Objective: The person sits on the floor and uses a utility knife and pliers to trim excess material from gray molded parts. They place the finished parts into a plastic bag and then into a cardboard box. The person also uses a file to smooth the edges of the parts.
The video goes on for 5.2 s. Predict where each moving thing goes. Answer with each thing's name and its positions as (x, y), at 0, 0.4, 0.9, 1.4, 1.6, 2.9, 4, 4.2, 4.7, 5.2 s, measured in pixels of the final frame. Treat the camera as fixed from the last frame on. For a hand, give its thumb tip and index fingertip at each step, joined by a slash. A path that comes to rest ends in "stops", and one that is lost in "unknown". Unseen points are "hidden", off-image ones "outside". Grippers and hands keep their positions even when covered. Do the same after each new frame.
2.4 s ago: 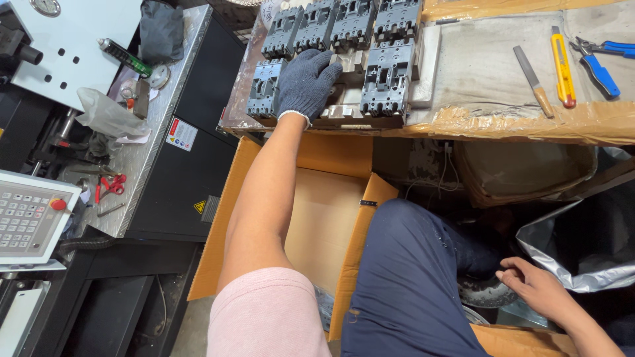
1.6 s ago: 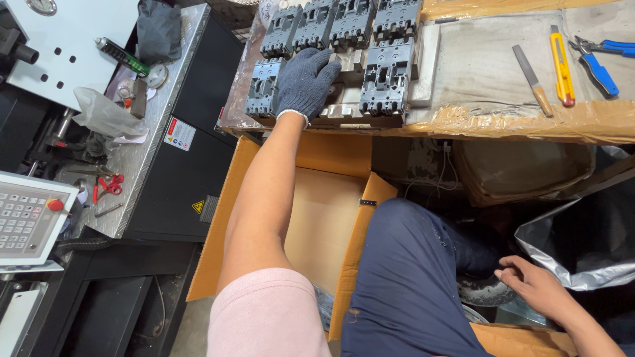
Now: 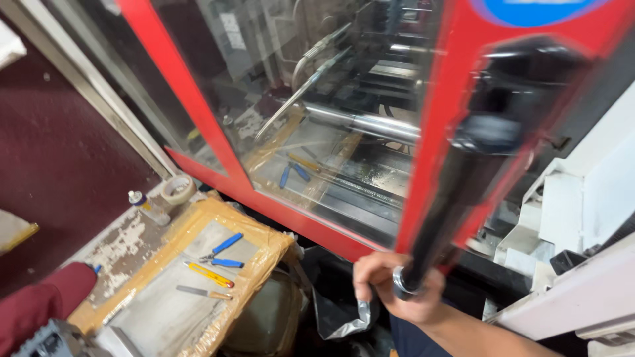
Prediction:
red sliding machine door with windows: (317, 129) (228, 74) (218, 120) (276, 131) (276, 137) (300, 131) (390, 268) stops
gray molded plastic housing: hidden (428, 11) hidden hidden hidden hidden outside outside outside outside
blue-handled cutting pliers: (218, 255) (218, 255) (218, 255) (218, 255) (218, 255) (218, 255) (218, 255) (224, 251) (344, 355) outside
left hand: (108, 322)/(101, 328) (221, 215)/(215, 218) (272, 106)/(266, 111) (265, 107)/(260, 114) (262, 104)/(257, 111) (497, 136)/(474, 133) outside outside outside outside/(283, 355)
right hand: (429, 268)/(363, 285) (334, 198)/(306, 228) (362, 107)/(358, 107) (422, 46)/(428, 43) (420, 45)/(428, 44) (382, 352)/(379, 342) (233, 274)/(225, 250) (229, 268)/(226, 247) outside/(329, 352) outside

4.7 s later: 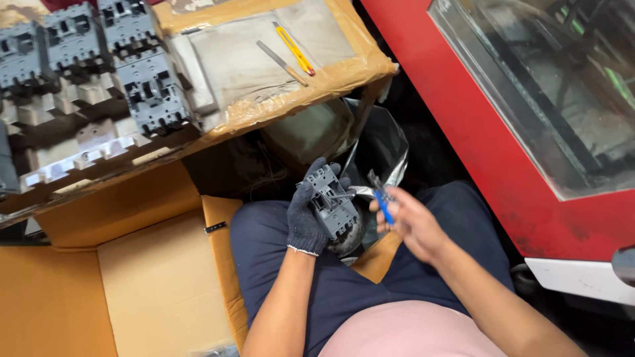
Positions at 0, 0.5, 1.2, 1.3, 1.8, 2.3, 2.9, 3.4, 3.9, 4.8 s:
gray molded plastic housing: (331, 201) (342, 212) (352, 219) (346, 215) (391, 238) (349, 210) (341, 204) (347, 204) (354, 213) (343, 203)
blue-handled cutting pliers: (382, 200) (370, 226) (378, 229) (378, 226) (389, 191) (384, 219) (375, 224) (378, 229) (383, 232) (337, 73)
left hand: (307, 187)/(322, 161) (322, 195)/(337, 168) (348, 205)/(350, 176) (326, 189)/(336, 169) (382, 216)/(396, 212) (337, 199)/(355, 182) (326, 189)/(337, 168) (349, 201)/(344, 170) (348, 205)/(349, 176) (336, 191)/(326, 170)
right hand: (391, 201)/(378, 189) (372, 243)/(379, 212) (375, 241)/(378, 225) (377, 235)/(376, 223) (400, 198)/(392, 193) (381, 228)/(380, 212) (377, 241)/(381, 212) (377, 242)/(379, 218) (385, 240)/(375, 223) (335, 90)/(345, 69)

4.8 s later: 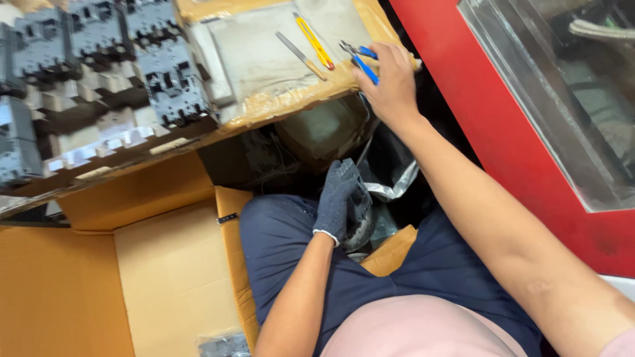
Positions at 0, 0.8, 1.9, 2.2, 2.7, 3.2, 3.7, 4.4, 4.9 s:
gray molded plastic housing: (356, 193) (360, 193) (305, 53) (308, 51) (304, 54) (305, 50) (395, 148) (308, 47) (306, 47)
blue-handled cutting pliers: (360, 58) (339, 30) stops
flat metal file with tan handle: (301, 56) (297, 55) (334, 94) (326, 85) (318, 75) (339, 115) (427, 103) (414, 90) (336, 85)
left hand: (350, 181)/(341, 159) (357, 182)/(348, 159) (312, 57)/(311, 35) (312, 53)/(310, 34) (311, 56)/(309, 34) (312, 54)/(307, 30) (400, 157)/(395, 132) (320, 51)/(310, 26) (313, 54)/(306, 29)
right hand: (357, 75)/(370, 54) (306, 71)/(304, 60) (342, 109)/(339, 123) (325, 95)/(324, 108) (317, 88)/(320, 103) (342, 121)/(341, 134) (420, 116)/(412, 124) (407, 111)/(399, 124) (338, 99)/(338, 115)

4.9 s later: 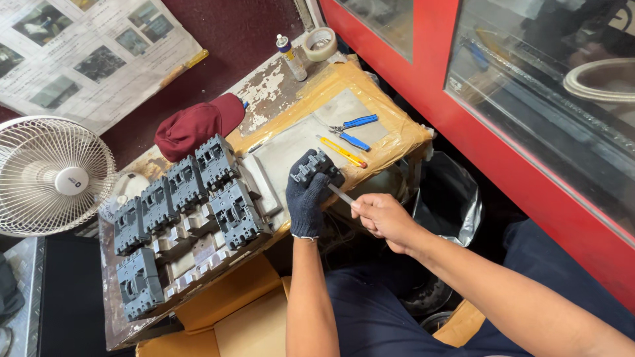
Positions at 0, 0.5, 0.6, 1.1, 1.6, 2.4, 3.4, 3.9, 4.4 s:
gray molded plastic housing: (316, 172) (313, 169) (309, 170) (314, 172) (369, 256) (409, 277) (415, 293) (383, 291) (386, 291)
flat metal file with tan handle: (347, 198) (340, 190) (328, 182) (342, 195) (410, 204) (296, 194) stops
yellow utility knife: (342, 152) (342, 152) (342, 152) (342, 152) (342, 152) (325, 149) (443, 293) (421, 322) (409, 322)
left hand: (322, 176)/(313, 157) (320, 173)/(309, 154) (319, 173)/(309, 154) (321, 173)/(305, 151) (371, 256)/(357, 236) (408, 276)/(393, 261) (380, 271)/(406, 266) (355, 279)/(380, 269) (359, 278)/(383, 268)
right hand: (355, 203)/(358, 217) (336, 192)/(340, 204) (329, 188)/(333, 198) (350, 201)/(352, 212) (401, 217)/(394, 206) (337, 160)/(336, 151) (435, 315)/(433, 299) (422, 333)/(418, 321) (411, 331)/(415, 326)

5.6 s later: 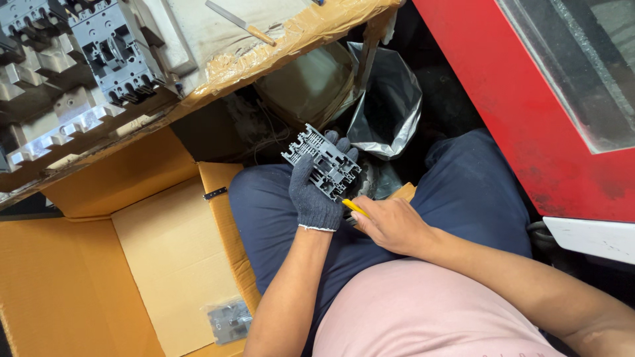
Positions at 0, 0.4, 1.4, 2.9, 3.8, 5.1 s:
gray molded plastic housing: (321, 163) (320, 162) (318, 164) (321, 165) (311, 171) (336, 169)
yellow utility knife: (355, 208) (348, 204) (370, 174) (363, 194) (355, 197) (393, 179)
left hand: (305, 157)/(322, 136) (307, 158)/(320, 137) (292, 159)/(313, 142) (293, 160)/(320, 142) (304, 156)/(305, 159) (308, 168)/(336, 135)
right hand: (354, 218)/(356, 207) (352, 218)/(358, 209) (371, 184)/(370, 168) (365, 199)/(360, 192) (356, 208)/(356, 191) (367, 194)/(371, 171)

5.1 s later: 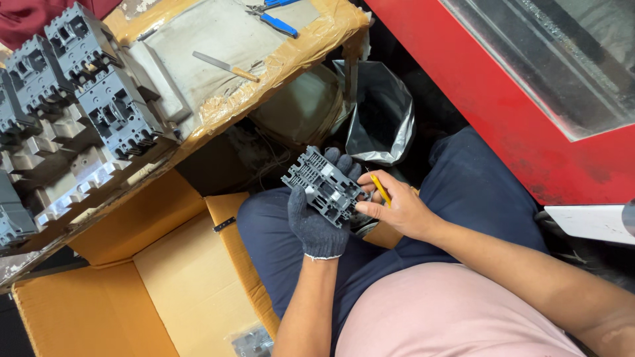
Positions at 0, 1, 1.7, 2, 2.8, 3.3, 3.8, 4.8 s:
gray molded plastic housing: (324, 186) (325, 187) (342, 190) (336, 189) (392, 215) (332, 189) (329, 189) (326, 189)
yellow utility knife: (381, 189) (382, 207) (363, 202) (361, 208) (404, 168) (368, 221) (360, 253) (376, 204)
left hand: (297, 189)/(321, 154) (298, 193)/(320, 159) (329, 201)/(331, 161) (319, 201)/(328, 159) (373, 206)/(399, 185) (308, 182)/(333, 161) (309, 185)/(329, 163) (308, 189)/(324, 165)
right hand: (360, 206)/(362, 183) (392, 215)/(379, 197) (365, 214)/(382, 215) (367, 220)/(383, 219) (396, 189)/(394, 156) (372, 225)/(381, 225) (366, 246)/(371, 247) (382, 207)/(366, 192)

